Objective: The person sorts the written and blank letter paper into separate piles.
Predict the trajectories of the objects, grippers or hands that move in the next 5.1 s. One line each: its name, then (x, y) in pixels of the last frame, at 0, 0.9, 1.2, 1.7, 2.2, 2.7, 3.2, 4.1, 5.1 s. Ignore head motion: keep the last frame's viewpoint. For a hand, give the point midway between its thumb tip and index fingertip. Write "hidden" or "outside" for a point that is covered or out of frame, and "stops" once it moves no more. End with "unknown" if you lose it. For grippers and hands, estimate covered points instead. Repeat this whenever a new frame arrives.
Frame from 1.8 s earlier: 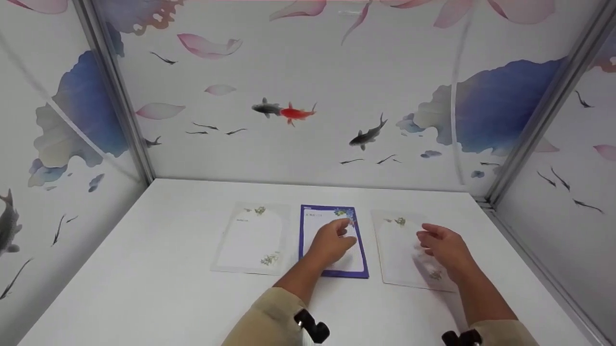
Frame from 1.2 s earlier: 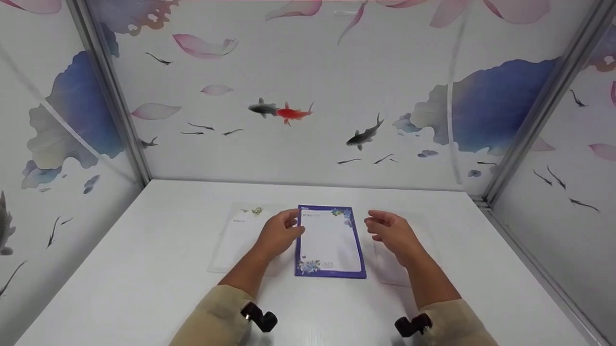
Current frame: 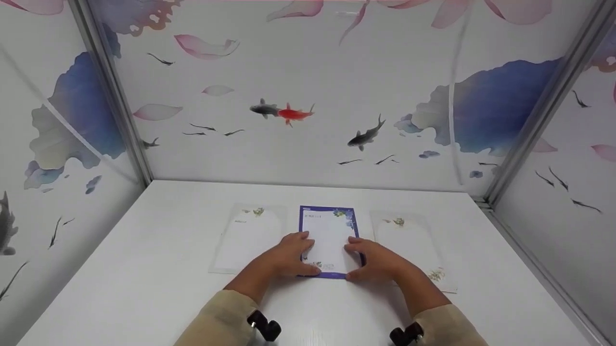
blue-bordered letter paper with writing: (330, 241) (330, 239) (330, 239) (331, 239) (330, 241) (332, 238) (327, 233) (270, 234) (257, 241)
left hand: (322, 255) (321, 253) (321, 250) (321, 249) (317, 240) (309, 234) (303, 228) (250, 230) (242, 226)
right hand: (348, 261) (349, 257) (350, 255) (351, 256) (356, 242) (364, 237) (361, 233) (307, 232) (296, 235)

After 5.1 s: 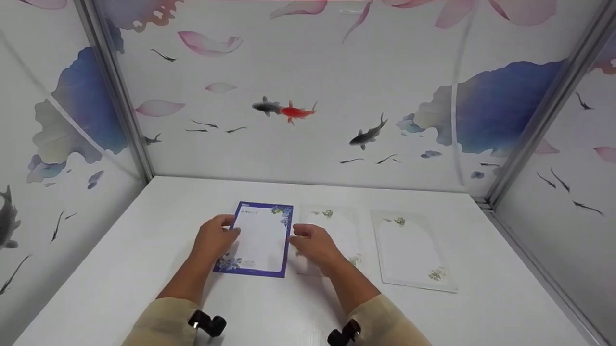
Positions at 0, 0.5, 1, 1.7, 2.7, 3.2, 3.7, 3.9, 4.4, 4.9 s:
blank cream floral letter paper: (331, 240) (331, 240) (331, 240) (331, 240) (328, 241) (329, 241) (331, 240) (333, 236) (335, 229) (341, 228)
left hand: (243, 223) (287, 219) (318, 219) (321, 236) (321, 252) (320, 248) (316, 240) (313, 231) (312, 226) (319, 225)
right hand: (296, 233) (327, 227) (357, 227) (353, 242) (350, 256) (350, 254) (357, 245) (364, 235) (372, 226) (378, 225)

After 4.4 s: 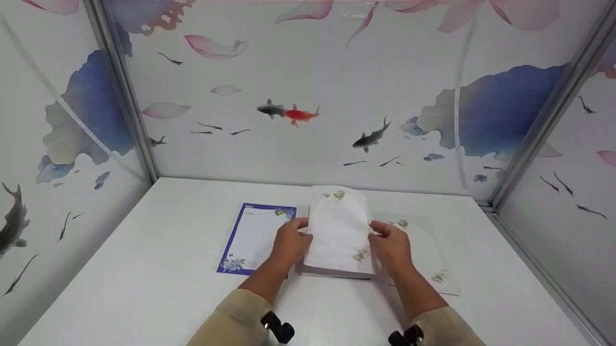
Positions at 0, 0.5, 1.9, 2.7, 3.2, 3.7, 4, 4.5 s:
blank cream floral letter paper: (340, 230) (346, 229) (414, 251) stops
left hand: (315, 228) (322, 227) (388, 253) (386, 243) (351, 223) (313, 213) (313, 215) (325, 242)
right hand: (375, 228) (381, 227) (450, 244) (438, 242) (406, 234) (372, 222) (367, 221) (354, 243)

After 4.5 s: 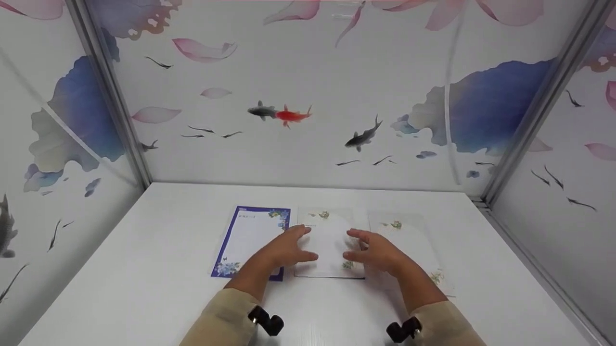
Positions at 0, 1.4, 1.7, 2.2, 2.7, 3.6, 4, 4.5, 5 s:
cream floral letter paper with writing: (329, 242) (329, 238) (328, 237) (331, 238) (330, 231) (289, 229) (262, 236) (256, 239) (253, 240)
left hand: (320, 243) (317, 255) (316, 254) (310, 233) (306, 232) (264, 227) (239, 231) (232, 235) (237, 223)
right hand: (348, 243) (352, 258) (353, 258) (364, 237) (365, 237) (324, 233) (300, 240) (293, 244) (298, 239)

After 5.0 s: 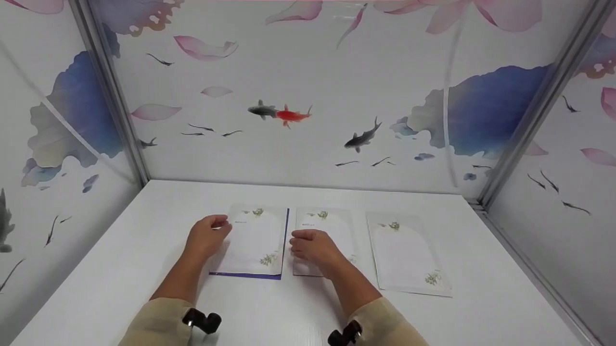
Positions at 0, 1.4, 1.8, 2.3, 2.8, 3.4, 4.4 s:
cream floral letter paper with writing: (327, 241) (327, 241) (327, 241) (322, 243) (323, 242) (324, 241) (323, 229)
left hand: (236, 222) (318, 235) (321, 254) (320, 256) (319, 255) (317, 251) (297, 227)
right hand: (296, 238) (354, 234) (344, 255) (345, 258) (346, 257) (351, 255) (357, 234)

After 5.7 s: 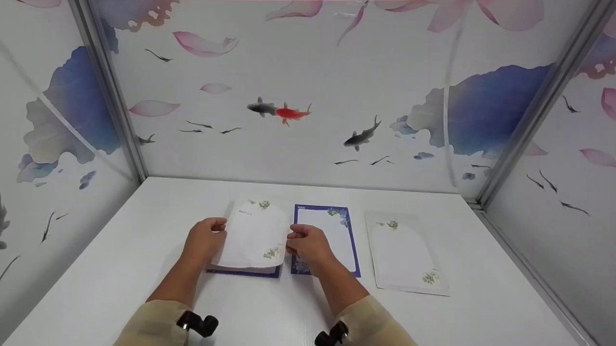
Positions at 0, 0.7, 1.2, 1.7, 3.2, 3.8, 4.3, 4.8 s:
left hand: (231, 227) (232, 224) (274, 218) (310, 218) (318, 252) (314, 248) (318, 252) (315, 245)
right hand: (293, 234) (294, 236) (312, 228) (352, 225) (344, 256) (345, 255) stops

